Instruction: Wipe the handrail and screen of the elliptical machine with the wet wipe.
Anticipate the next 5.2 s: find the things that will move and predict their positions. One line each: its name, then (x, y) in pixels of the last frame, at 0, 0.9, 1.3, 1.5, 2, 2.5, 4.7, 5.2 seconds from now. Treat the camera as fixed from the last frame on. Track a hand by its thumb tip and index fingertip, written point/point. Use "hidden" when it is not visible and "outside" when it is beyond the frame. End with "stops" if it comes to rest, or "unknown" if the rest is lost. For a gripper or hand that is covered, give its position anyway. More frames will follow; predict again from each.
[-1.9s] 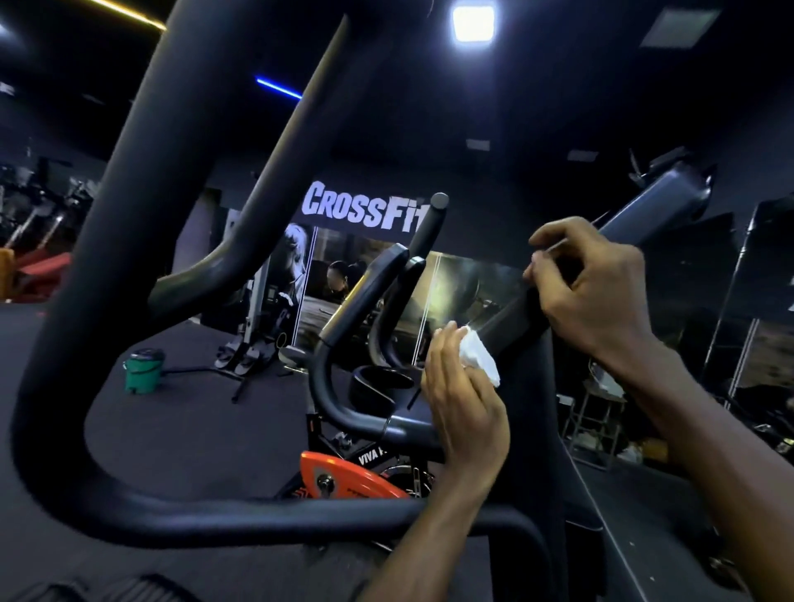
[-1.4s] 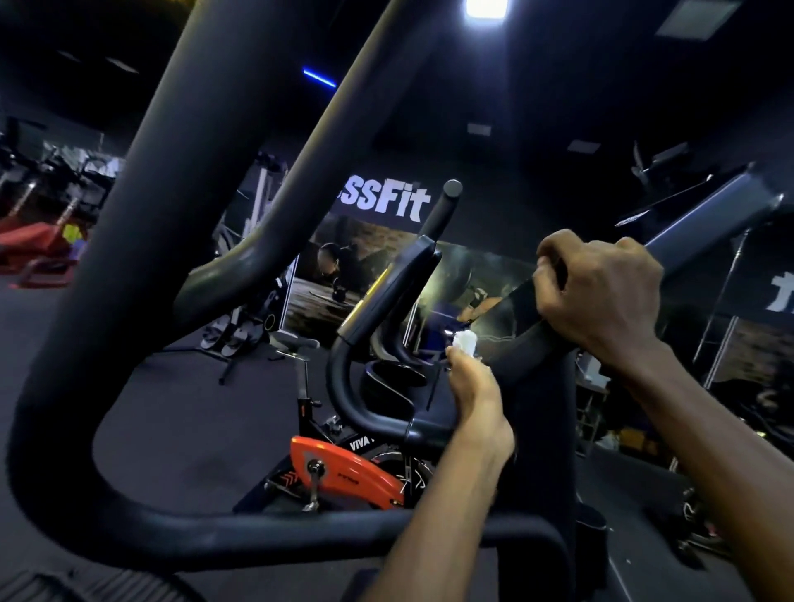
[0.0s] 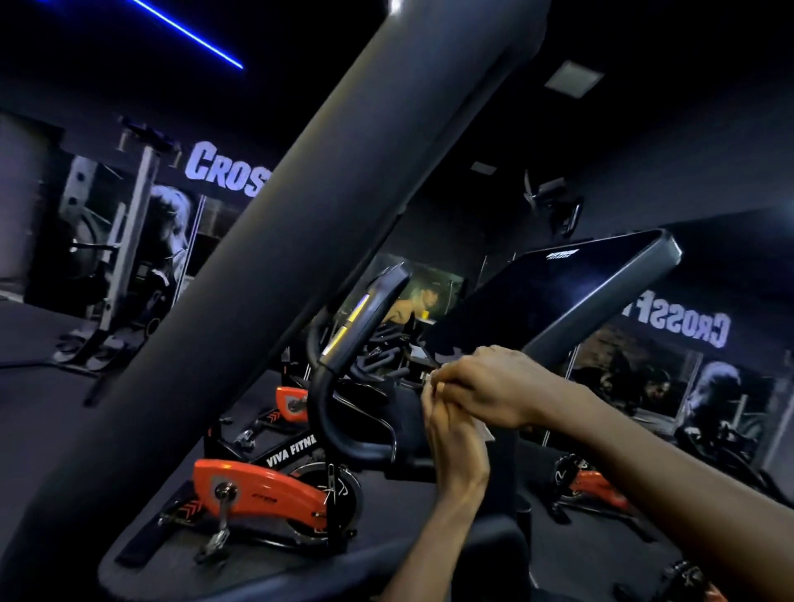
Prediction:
white wet wipe: (479, 428) (438, 382) (451, 373) (522, 323) (568, 287) (552, 300) (537, 287) (459, 351)
left hand: (455, 386)/(458, 377) (433, 380)/(448, 375) (430, 363)/(438, 367) (429, 362)/(437, 362) (437, 355)/(435, 352) (433, 362)/(439, 358) (428, 363)/(432, 356) (431, 366)/(442, 358)
right hand: (440, 383)/(431, 382) (450, 376)/(455, 371) (463, 379)/(469, 369) (532, 318)/(541, 319) (575, 283)/(603, 268) (556, 300)/(590, 284) (537, 285)/(572, 237) (467, 350)/(476, 351)

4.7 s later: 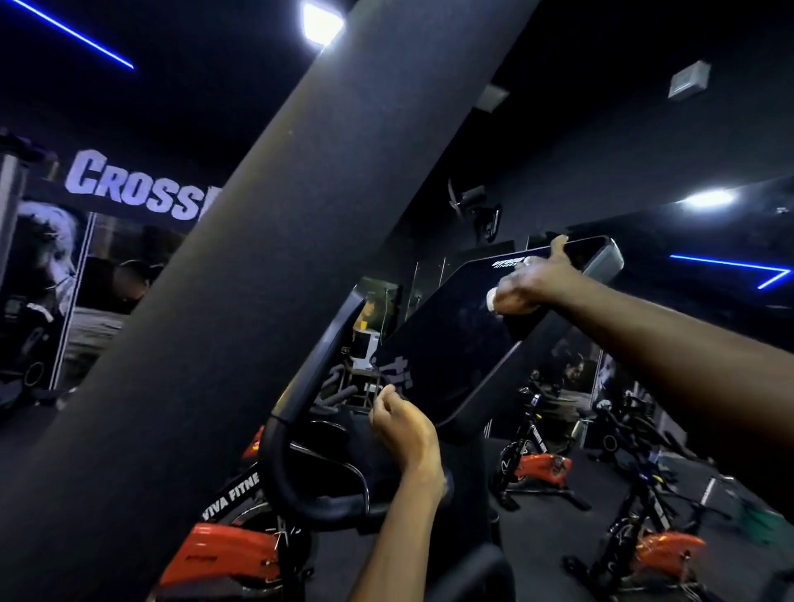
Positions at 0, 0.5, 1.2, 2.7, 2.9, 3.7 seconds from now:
white wet wipe: (494, 299) (423, 375) hidden (411, 359) (445, 337) (471, 310)
left hand: (391, 391)/(394, 382) (396, 395)/(406, 385) (416, 372)/(420, 351) (461, 327)/(430, 348) (464, 319)/(437, 349) (477, 304)/(490, 325)
right hand: (495, 297)/(521, 247) (433, 373)/(440, 372) (421, 375)/(422, 360) (533, 262)/(535, 262) (553, 271)/(540, 261) (550, 270)/(537, 268)

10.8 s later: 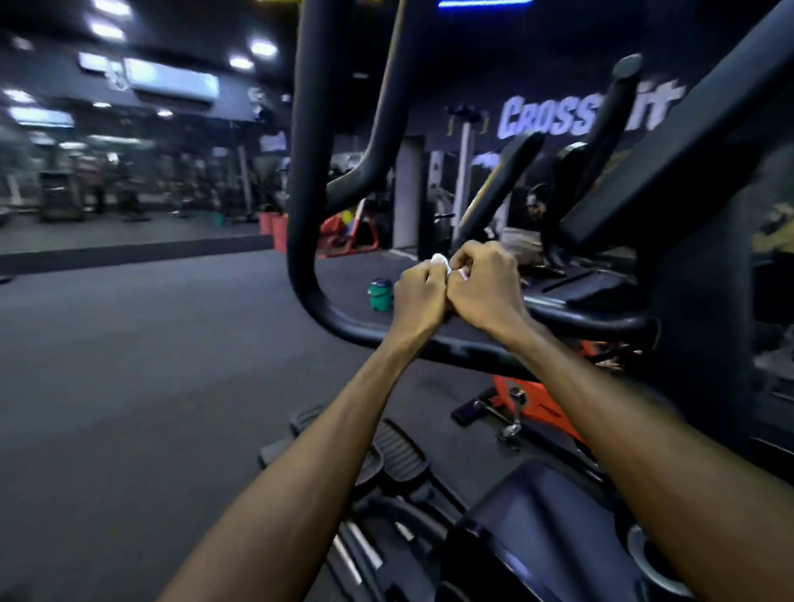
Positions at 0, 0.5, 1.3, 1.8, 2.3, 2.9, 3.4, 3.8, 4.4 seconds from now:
white wet wipe: (444, 266) (283, 342) (166, 332) (220, 290) (239, 275) (256, 256) (298, 246) (335, 247) (385, 252)
right hand: (460, 271)/(452, 273) (302, 327)/(301, 330) (164, 328)/(162, 335) (219, 285)/(219, 286) (231, 265)/(237, 270) (258, 251)/(256, 251) (302, 245)/(301, 243) (342, 244)/(342, 244) (387, 249)/(384, 249)

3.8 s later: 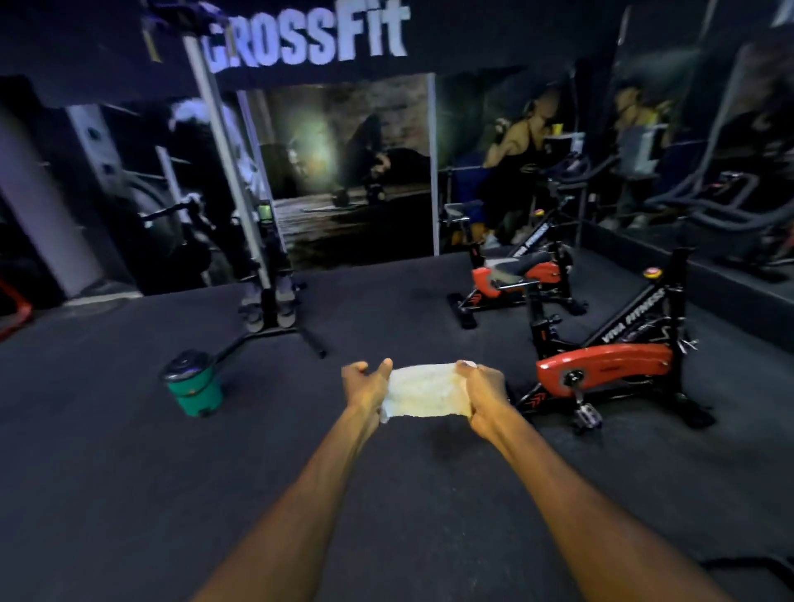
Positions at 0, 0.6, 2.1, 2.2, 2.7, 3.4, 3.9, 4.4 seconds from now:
white wet wipe: (427, 390) (506, 314) outside outside outside outside outside outside
left hand: (387, 361)/(375, 369) (504, 299)/(493, 303) outside outside outside outside outside outside
right hand: (453, 368)/(450, 367) (515, 307)/(518, 311) outside outside outside outside outside outside

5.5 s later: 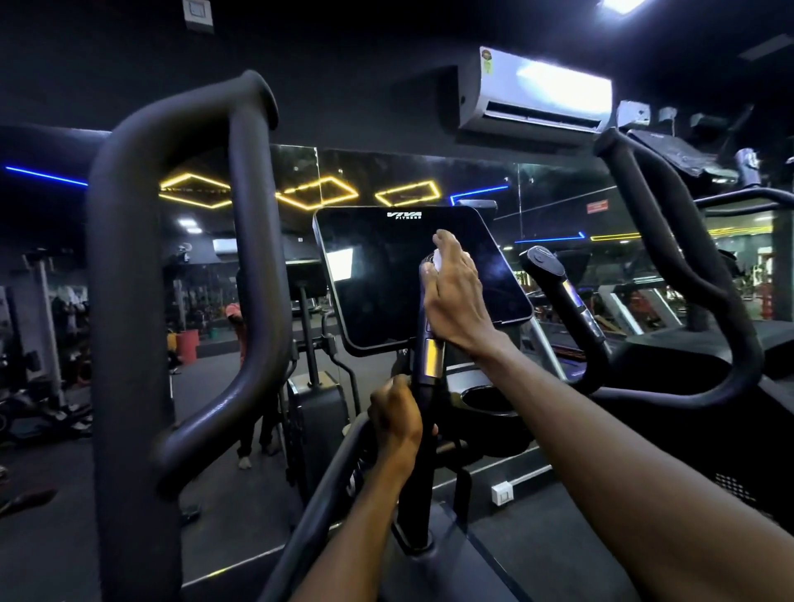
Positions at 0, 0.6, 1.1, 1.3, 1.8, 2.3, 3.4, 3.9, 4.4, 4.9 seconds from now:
white wet wipe: (435, 259) (437, 261) (435, 280) (429, 308) (428, 359) hidden (423, 434) (410, 454) (394, 434) (407, 438)
left hand: (403, 381)/(427, 393) (403, 381)/(426, 397) (403, 383)/(426, 392) (398, 376)/(425, 392) (399, 383)/(413, 391) (383, 383)/(408, 392) (421, 307)/(445, 331) (425, 306)/(443, 335) (422, 309)/(448, 331) (423, 305)/(440, 315)
right hand: (431, 265)/(440, 237) (417, 287)/(403, 257) (400, 341)/(418, 331) (403, 366)/(419, 355) (403, 422)/(393, 386) (419, 308)/(455, 300) (456, 403)/(418, 407) (456, 400)/(398, 415) (421, 412)/(404, 414) (436, 408)/(405, 407)

